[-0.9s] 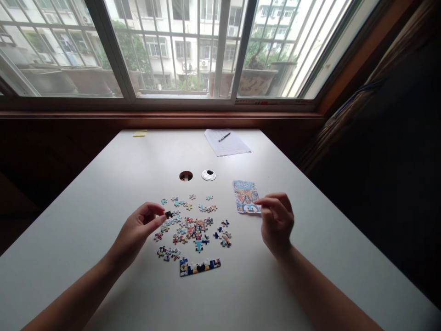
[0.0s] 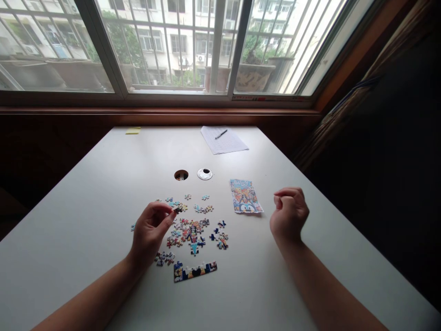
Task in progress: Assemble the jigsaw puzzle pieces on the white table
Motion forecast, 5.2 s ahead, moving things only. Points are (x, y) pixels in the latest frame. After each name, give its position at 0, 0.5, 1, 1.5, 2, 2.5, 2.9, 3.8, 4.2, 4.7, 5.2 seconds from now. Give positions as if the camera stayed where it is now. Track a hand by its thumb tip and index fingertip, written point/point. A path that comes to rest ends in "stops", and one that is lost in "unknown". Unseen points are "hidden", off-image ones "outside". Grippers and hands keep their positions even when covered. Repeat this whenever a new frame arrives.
dark multicolored jigsaw piece: (178, 210) (180, 210) (182, 212) (181, 214) (191, 217) (208, 241) (216, 235) (218, 231) (217, 233) (221, 225) (232, 234)
left hand: (175, 215)/(170, 212) (177, 216)/(172, 212) (178, 217)/(173, 214) (178, 218)/(173, 216) (189, 220)/(184, 217) (206, 241)/(201, 235) (194, 236)/(197, 238) (183, 239)/(190, 245) (185, 242)/(192, 247) (180, 244)/(189, 249) (199, 266)/(212, 267)
right hand: (283, 200)/(277, 200) (240, 224)/(231, 228) (232, 244)/(227, 246) (228, 248)/(229, 250) (226, 231)/(224, 233) (213, 248)/(208, 238) (221, 242)/(217, 234) (221, 237)/(219, 231) (220, 238)/(218, 232) (224, 230)/(221, 225) (235, 239)/(231, 234)

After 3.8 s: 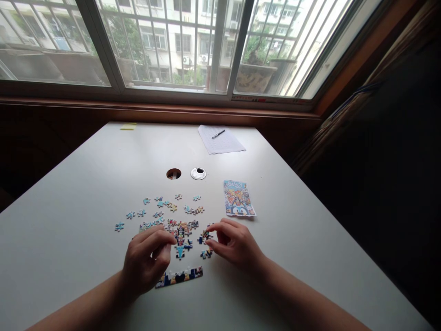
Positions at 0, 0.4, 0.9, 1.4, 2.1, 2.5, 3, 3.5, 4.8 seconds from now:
dark multicolored jigsaw piece: (206, 234) (206, 236) (210, 227) (221, 238) (216, 250) (216, 256) (219, 255) (218, 254) (211, 250)
left hand: (167, 242)/(173, 248) (168, 245)/(176, 251) (163, 248)/(172, 253) (182, 272)/(195, 274) (196, 274)/(205, 268) (194, 270)/(205, 263) (194, 271)/(204, 262) (195, 273)/(205, 264) (198, 270)/(211, 256)
right hand: (209, 241)/(208, 234) (208, 241)/(206, 235) (213, 233)/(211, 227) (224, 243)/(220, 238) (224, 254)/(215, 248) (225, 261)/(215, 255) (226, 262)/(220, 254) (227, 260)/(220, 253) (220, 256)/(214, 249)

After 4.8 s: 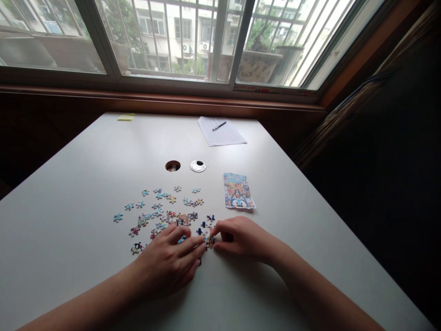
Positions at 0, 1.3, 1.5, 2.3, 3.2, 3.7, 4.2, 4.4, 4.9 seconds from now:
left hand: (197, 260)/(210, 246) (197, 257)/(207, 245) (189, 254)/(197, 255) (187, 261)/(191, 266) (185, 267)/(191, 271) (181, 273)/(176, 286) (176, 278)/(167, 296) stops
right hand: (219, 247)/(213, 240) (219, 247)/(213, 248) (219, 248)/(213, 250) (227, 244)/(228, 246) (228, 247)/(234, 247) (223, 249)/(220, 240) (222, 248)/(217, 240) stops

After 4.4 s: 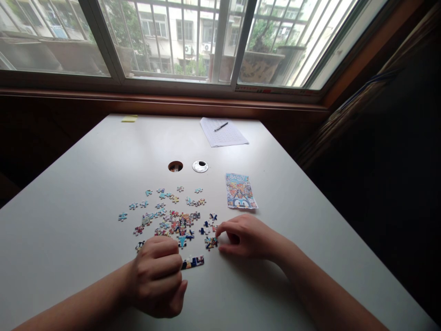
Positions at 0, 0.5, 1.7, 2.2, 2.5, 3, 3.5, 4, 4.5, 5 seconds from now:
dark multicolored jigsaw piece: (214, 243) (213, 242) (207, 237) stops
left hand: (180, 274)/(170, 294) (179, 276)/(169, 294) (172, 256)/(167, 277) (171, 257)/(165, 277) (170, 255)/(166, 276) (171, 254)/(166, 276) (171, 253)/(166, 275) stops
right hand: (223, 248)/(218, 239) (222, 247)/(216, 240) (215, 239)/(209, 234) stops

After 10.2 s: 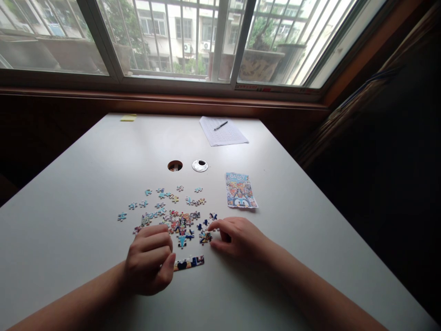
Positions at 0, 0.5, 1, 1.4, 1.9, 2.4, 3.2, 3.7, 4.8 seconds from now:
left hand: (171, 250)/(164, 271) (171, 250)/(165, 271) (171, 250)/(165, 272) (171, 251)/(164, 272) (172, 250)/(165, 271) (172, 249)/(166, 271) (171, 250)/(164, 271) (187, 240)/(189, 247) (192, 238)/(199, 234)

